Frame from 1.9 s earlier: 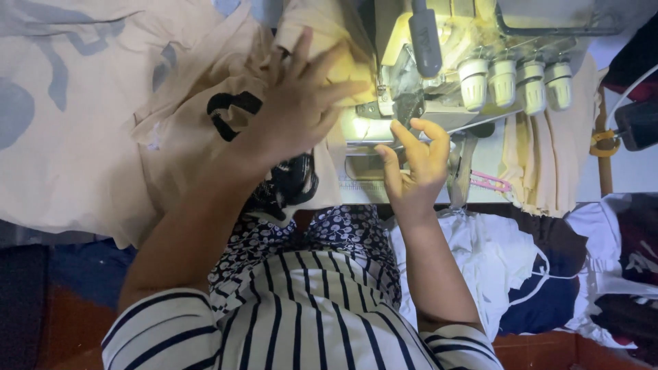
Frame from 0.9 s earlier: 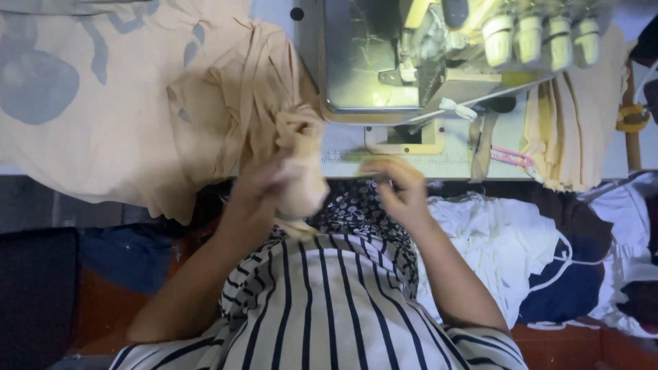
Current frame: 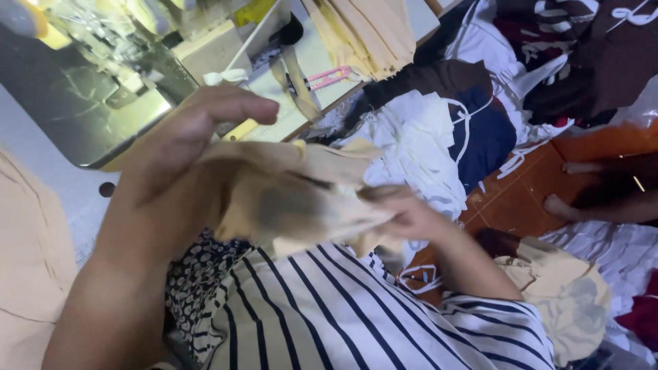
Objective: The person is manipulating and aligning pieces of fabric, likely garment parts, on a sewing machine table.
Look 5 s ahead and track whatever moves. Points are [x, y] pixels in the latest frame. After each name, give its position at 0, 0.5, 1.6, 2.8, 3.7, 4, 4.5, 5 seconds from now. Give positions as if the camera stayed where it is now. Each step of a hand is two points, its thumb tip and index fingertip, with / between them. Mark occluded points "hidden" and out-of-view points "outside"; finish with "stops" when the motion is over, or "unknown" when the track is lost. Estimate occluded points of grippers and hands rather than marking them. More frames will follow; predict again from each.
beige cherry-print shirt: [298, 200] [510, 156] [397, 148] stops
beige cherry-print shirt: [29, 252] [29, 252] outside [50, 224] [36, 157] [69, 174] stops
beige sleeve piece: [380, 31] [380, 31] [380, 31] [380, 31] outside outside [304, 169] [160, 179]
left hand: [219, 161]/[266, 115] [389, 111]/[402, 96] outside outside [81, 148]/[106, 142] [177, 194]/[210, 189] [267, 138]/[275, 116] [73, 98]/[41, 68]
right hand: [365, 227]/[359, 218] [530, 218]/[561, 209] [195, 258]/[165, 244] [255, 207]/[252, 204] outside outside [284, 211]/[299, 176] [190, 179]/[206, 183]

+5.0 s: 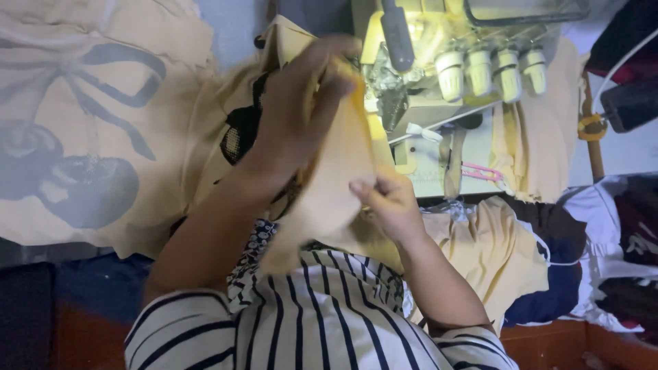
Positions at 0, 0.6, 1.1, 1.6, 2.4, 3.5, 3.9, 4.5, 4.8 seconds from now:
beige cherry-print shirt: [236, 134] [235, 132] [253, 126] [256, 125] [259, 145] [263, 123] [266, 115] [259, 119] [265, 148]
beige sleeve piece: [329, 175] [325, 142] [327, 138] [332, 125] [331, 148] [330, 153] [337, 118] [332, 105] [329, 104]
left hand: [344, 96]/[349, 68] [331, 87]/[327, 66] [367, 165]/[357, 118] [367, 159]/[373, 118] [223, 130]/[252, 127] [336, 208]/[343, 217] [358, 170]/[360, 183] [347, 162]/[354, 151] [206, 135]/[197, 128]
right hand: [351, 190]/[357, 199] [346, 185]/[344, 183] [355, 204]/[365, 221] [368, 189]/[379, 208] [367, 211]/[366, 197] [355, 233]/[359, 241] [366, 186]/[364, 200] [371, 181]/[366, 191] [363, 218]/[362, 220]

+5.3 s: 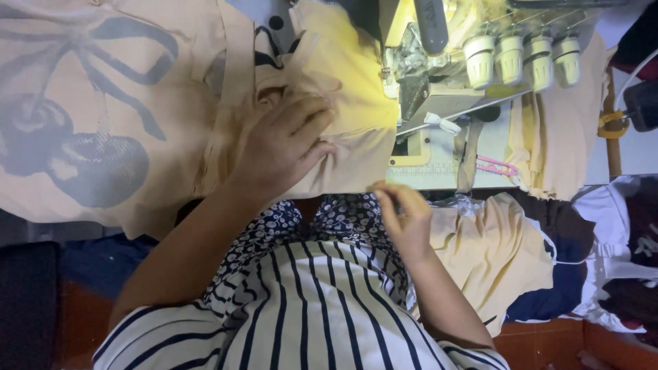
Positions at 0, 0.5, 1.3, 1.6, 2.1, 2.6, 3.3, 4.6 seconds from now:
beige cherry-print shirt: [267, 118] [280, 158] [270, 136] [265, 136] [255, 145] [267, 117] [280, 137] [282, 107]
beige sleeve piece: [344, 92] [346, 98] [344, 95] [340, 89] [338, 96] [346, 119] [350, 127] [347, 80]
left hand: [337, 145]/[333, 116] [329, 84]/[331, 87] [375, 164]/[379, 172] [376, 146]/[379, 166] [195, 140]/[181, 131] [339, 162]/[358, 151] [356, 223]/[361, 227] [364, 153]/[378, 142]
right hand: [371, 194]/[373, 189] [370, 183]/[367, 185] [377, 179]/[371, 188] [378, 173]/[372, 181] [357, 194]/[353, 189] [360, 200]/[351, 200] [360, 234]/[359, 237] [389, 164]/[379, 158]

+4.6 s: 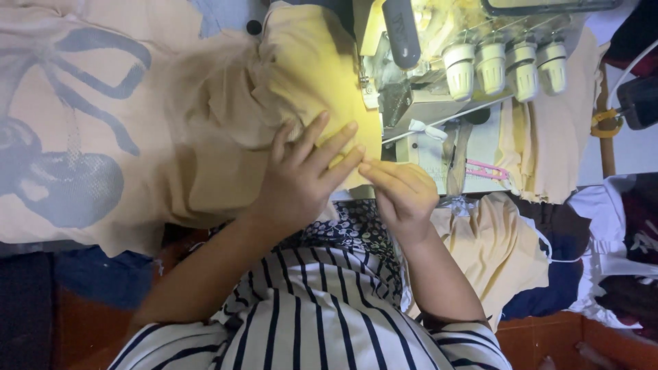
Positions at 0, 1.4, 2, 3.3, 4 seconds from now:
beige cherry-print shirt: [257, 118] [306, 170] [309, 190] [314, 165] [339, 178]
beige sleeve piece: [324, 87] [395, 172] [376, 200] [356, 205] [403, 180]
left hand: [345, 163]/[359, 151] [300, 177]/[305, 180] [323, 232]/[318, 225] [317, 187]/[305, 151] [310, 257]/[308, 252]
right hand: [372, 174]/[361, 169] [420, 185]/[416, 162] [407, 184]/[379, 174] [338, 246]/[374, 183] [385, 198]/[412, 158]

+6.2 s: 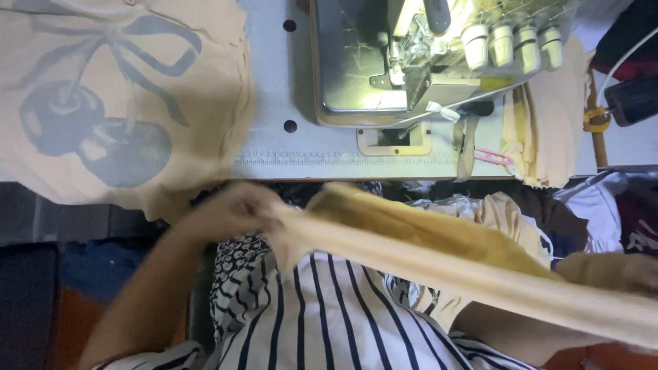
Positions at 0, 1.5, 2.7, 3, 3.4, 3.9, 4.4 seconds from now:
beige cherry-print shirt: [442, 257] [494, 228] stops
beige cherry-print shirt: [123, 98] [352, 124] [351, 110] [351, 110] [275, 78] [282, 89] [292, 84]
beige sleeve piece: [555, 118] [563, 101] [448, 192] [363, 110] [357, 99] [360, 106] [368, 88]
left hand: [279, 221]/[282, 215] [300, 89]/[300, 79] [421, 203]/[431, 187] [374, 63]/[372, 30] [363, 63]/[358, 38] [371, 98]/[366, 73] [397, 135]/[392, 91]
right hand: [621, 318]/[629, 308] [554, 141]/[553, 146] [415, 230]/[414, 221] [379, 145]/[375, 146] [374, 161]/[370, 158] [386, 150]/[399, 145] [398, 161]/[409, 184]

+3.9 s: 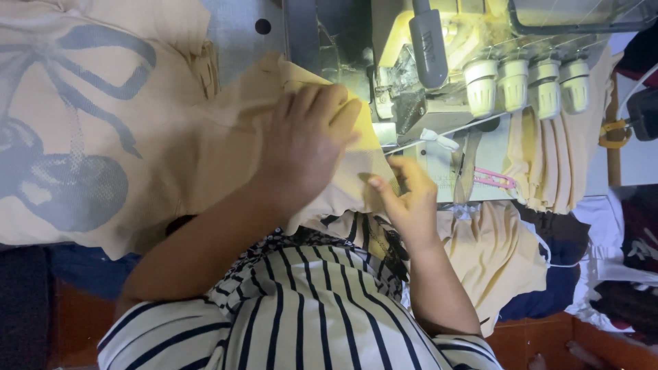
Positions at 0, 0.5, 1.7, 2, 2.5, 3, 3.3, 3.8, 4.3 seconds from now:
beige cherry-print shirt: [236, 144] [247, 141] [257, 144] [244, 155] [255, 141] [260, 134] [268, 129] [271, 136] [265, 164]
beige sleeve piece: [334, 159] [340, 145] [339, 145] [329, 155] [343, 158] [342, 144] [346, 130] [341, 112] [345, 116]
left hand: [353, 129]/[346, 101] [384, 172]/[377, 126] [303, 166]/[284, 100] [228, 143]/[199, 78] [326, 158]/[325, 156] [366, 231]/[359, 231] [371, 208]/[361, 213] [360, 166]/[364, 187] [165, 122]/[134, 103]
right hand: [372, 183]/[388, 173] [384, 200]/[397, 224] [393, 212]/[401, 223] [358, 220]/[359, 211] [351, 232]/[350, 223] [362, 235]/[362, 241] [370, 216]/[370, 228] [381, 182]/[376, 193] [377, 230]/[376, 234]

